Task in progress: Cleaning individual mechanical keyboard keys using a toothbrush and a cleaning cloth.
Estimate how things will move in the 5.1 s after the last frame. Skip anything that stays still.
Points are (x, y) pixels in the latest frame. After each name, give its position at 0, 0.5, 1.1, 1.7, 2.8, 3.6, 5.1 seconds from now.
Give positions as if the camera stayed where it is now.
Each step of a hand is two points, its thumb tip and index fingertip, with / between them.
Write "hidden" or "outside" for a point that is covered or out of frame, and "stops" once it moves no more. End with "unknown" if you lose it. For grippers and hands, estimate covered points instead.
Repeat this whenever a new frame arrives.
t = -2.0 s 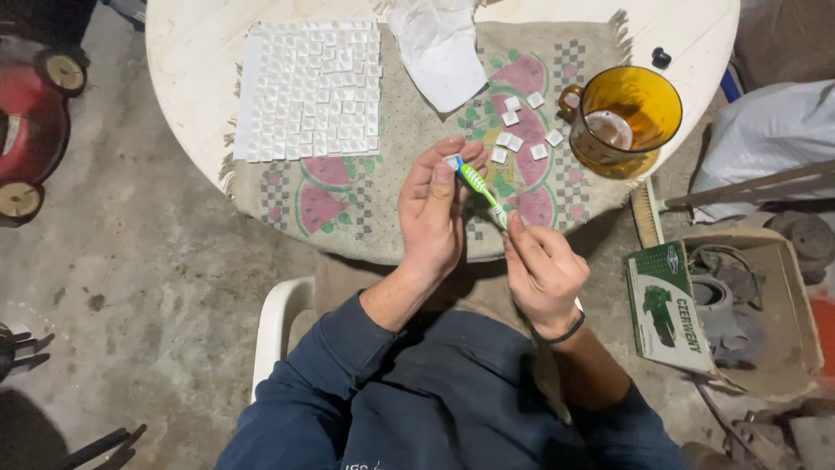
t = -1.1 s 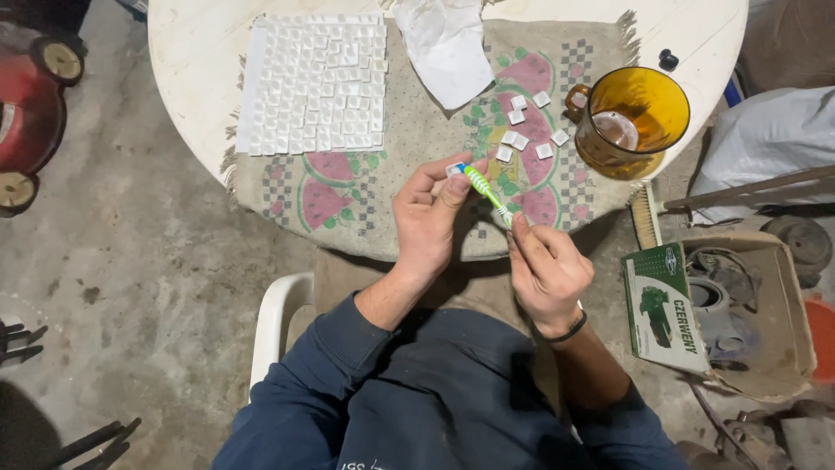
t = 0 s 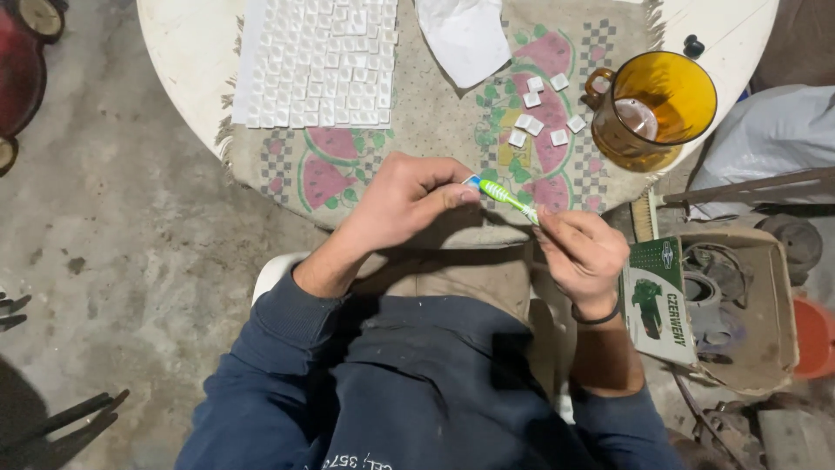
left hand: (471, 195)/(475, 188) (472, 196)/(475, 192) (474, 184)/(478, 169) (467, 182)/(467, 175) (471, 197)/(461, 190) (467, 199)/(454, 192) (474, 201)/(467, 201)

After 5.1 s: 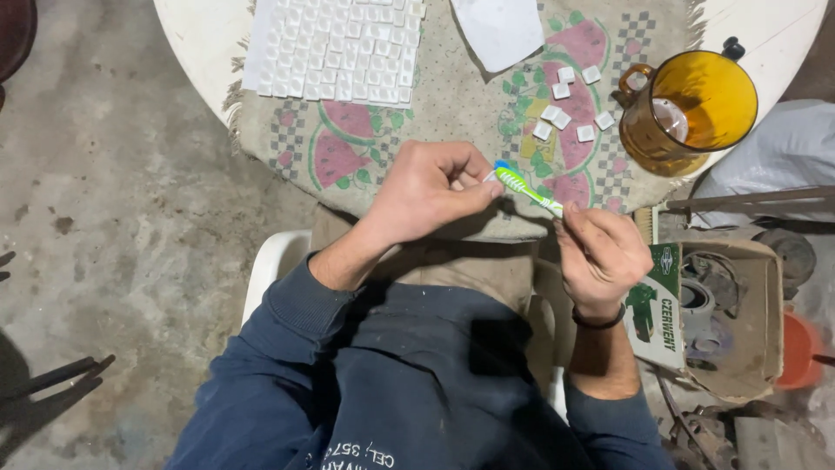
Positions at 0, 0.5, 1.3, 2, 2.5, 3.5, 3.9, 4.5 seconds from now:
green and white toothbrush: (558, 209) (562, 210) (563, 207) (556, 213) (560, 214) (542, 173) stops
small white keycap: (492, 179) (493, 177) (494, 169) (486, 182) (486, 183) (371, 165) (364, 147) (467, 204)
white cleaning cloth: (498, 23) (498, 23) (498, 23) (498, 23) (498, 23) outside (498, 32) (552, 238)
left hand: (495, 188)/(487, 187) (499, 186)/(486, 185) (495, 184)/(489, 174) (486, 189)/(487, 178) (487, 195)/(488, 187) (366, 185)/(372, 164) (359, 155)/(361, 130) (455, 218)/(465, 197)
right hand: (560, 221)/(572, 208) (566, 219)/(577, 207) (562, 220)/(575, 205) (557, 221)/(567, 208) (556, 222)/(567, 208) (463, 51)/(492, 4) (525, 44)/(536, 5) (647, 181)/(565, 170)

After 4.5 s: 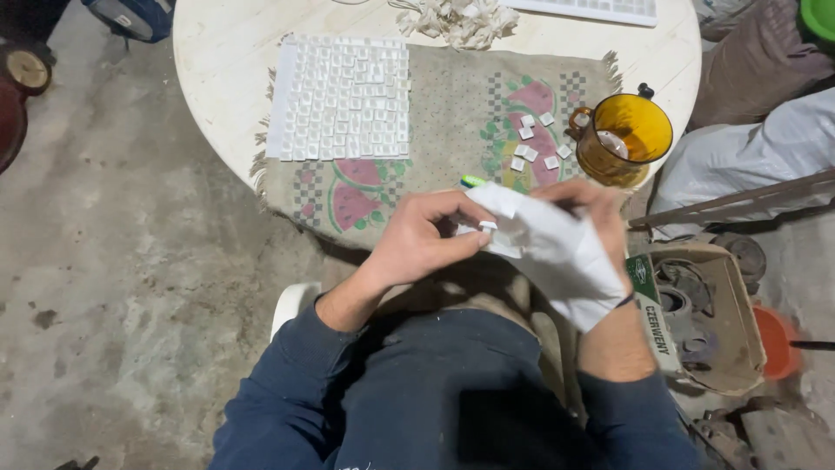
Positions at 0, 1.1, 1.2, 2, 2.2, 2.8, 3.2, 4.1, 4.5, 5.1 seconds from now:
white cleaning cloth: (555, 248) (490, 283) (487, 280) (480, 302) (483, 298) (473, 291) (455, 269) (506, 239) (489, 229) (475, 240)
left hand: (481, 237)/(485, 221) (483, 264)/(501, 234) (480, 260)/(492, 236) (460, 267)/(467, 252) (466, 274)/(469, 248) (457, 255)/(459, 247) (423, 238)/(423, 224) (440, 253)/(439, 214) (437, 251)/(441, 211) (443, 259)/(446, 215)
right hand: (617, 192)/(552, 196) (504, 247)/(503, 232) (494, 248)/(496, 238) (471, 271)/(481, 250) (472, 259)/(485, 246) (474, 257)/(475, 241) (452, 294)/(472, 250) (534, 203)/(529, 190) (482, 266)/(476, 253) (471, 251)/(469, 240)

